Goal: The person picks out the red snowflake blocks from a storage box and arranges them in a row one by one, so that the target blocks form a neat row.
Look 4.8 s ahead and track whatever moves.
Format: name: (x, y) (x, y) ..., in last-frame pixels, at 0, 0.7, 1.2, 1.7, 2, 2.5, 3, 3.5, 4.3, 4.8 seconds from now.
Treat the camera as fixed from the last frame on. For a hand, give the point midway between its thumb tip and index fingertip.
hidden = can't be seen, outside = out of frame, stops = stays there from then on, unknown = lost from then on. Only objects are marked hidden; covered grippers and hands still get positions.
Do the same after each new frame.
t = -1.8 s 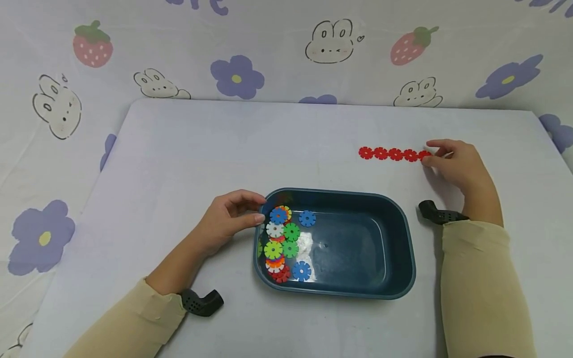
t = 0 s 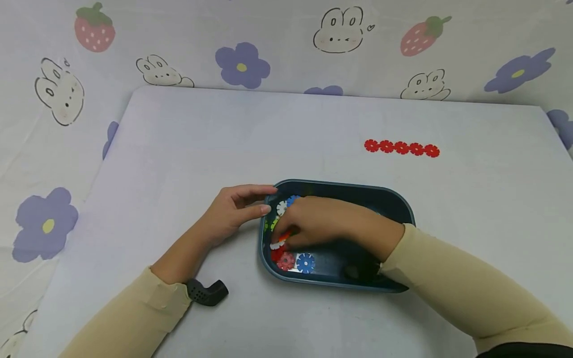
red snowflake block: (278, 253) (278, 245) (282, 215) (319, 180) (343, 159) (407, 126) (452, 134) (450, 150) (446, 151) (446, 152)
right hand: (284, 240) (283, 240) (285, 220) (317, 182) (341, 161) (398, 131) (438, 135) (437, 149) stops

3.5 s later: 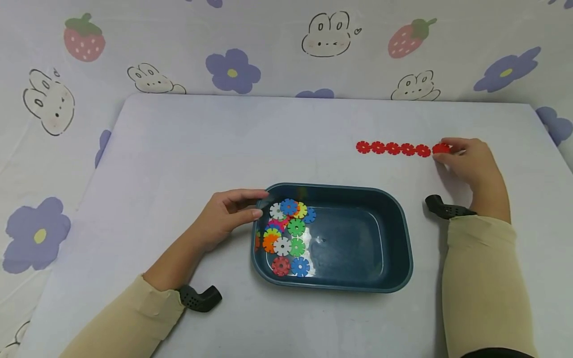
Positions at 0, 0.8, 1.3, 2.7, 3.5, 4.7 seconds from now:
red snowflake block: (281, 266) (281, 266) (281, 266) (281, 266) (280, 264) (307, 184)
right hand: (429, 149) (428, 152) (428, 152) (280, 231) (283, 255) (306, 186)

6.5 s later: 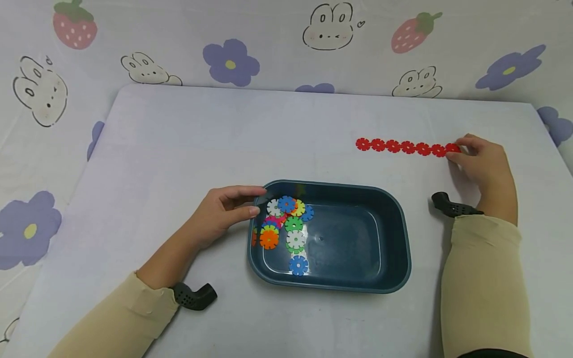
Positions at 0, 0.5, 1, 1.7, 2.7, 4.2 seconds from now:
right hand: (442, 149) (443, 150) (443, 150) (445, 120) (291, 206) (284, 226)

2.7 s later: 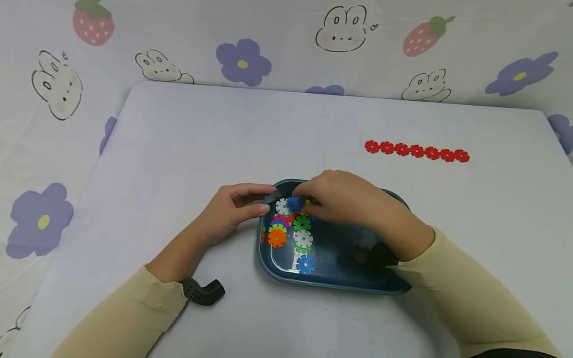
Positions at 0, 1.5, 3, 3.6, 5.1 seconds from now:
red snowflake block: hidden hidden (298, 211) (319, 176) (381, 136)
right hand: (301, 205) (293, 225) (293, 218) (312, 180) (373, 139)

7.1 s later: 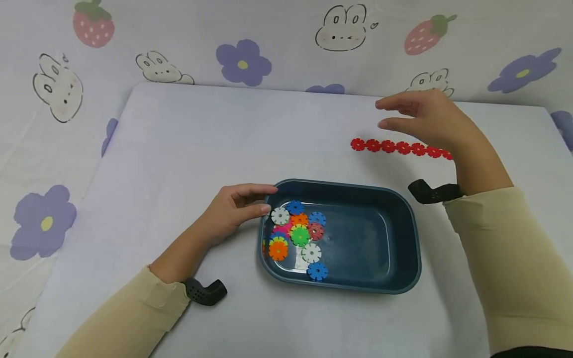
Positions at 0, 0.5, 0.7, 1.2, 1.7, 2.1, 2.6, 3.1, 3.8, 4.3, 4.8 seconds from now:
red snowflake block: (315, 232) (315, 232) (315, 232) (315, 232) (315, 231) (314, 229) (312, 213) (357, 176) (462, 136) (489, 154) (487, 154)
right hand: (373, 122) (329, 174) (316, 196) (314, 228) (316, 231) (317, 230) (311, 215) (352, 178) (443, 142) (470, 153) unknown

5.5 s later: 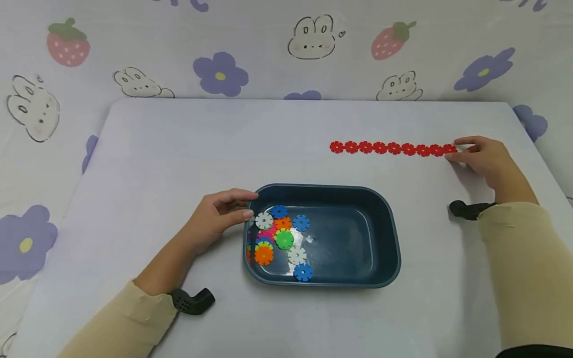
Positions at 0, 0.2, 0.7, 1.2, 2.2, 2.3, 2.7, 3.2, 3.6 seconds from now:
red snowflake block: hidden hidden hidden (287, 225) (283, 224) (282, 224) (282, 228) (279, 226) (279, 212)
right hand: (440, 149) (432, 136) (296, 208) (283, 227) (280, 226) (281, 225) (284, 228) (282, 225) (275, 216)

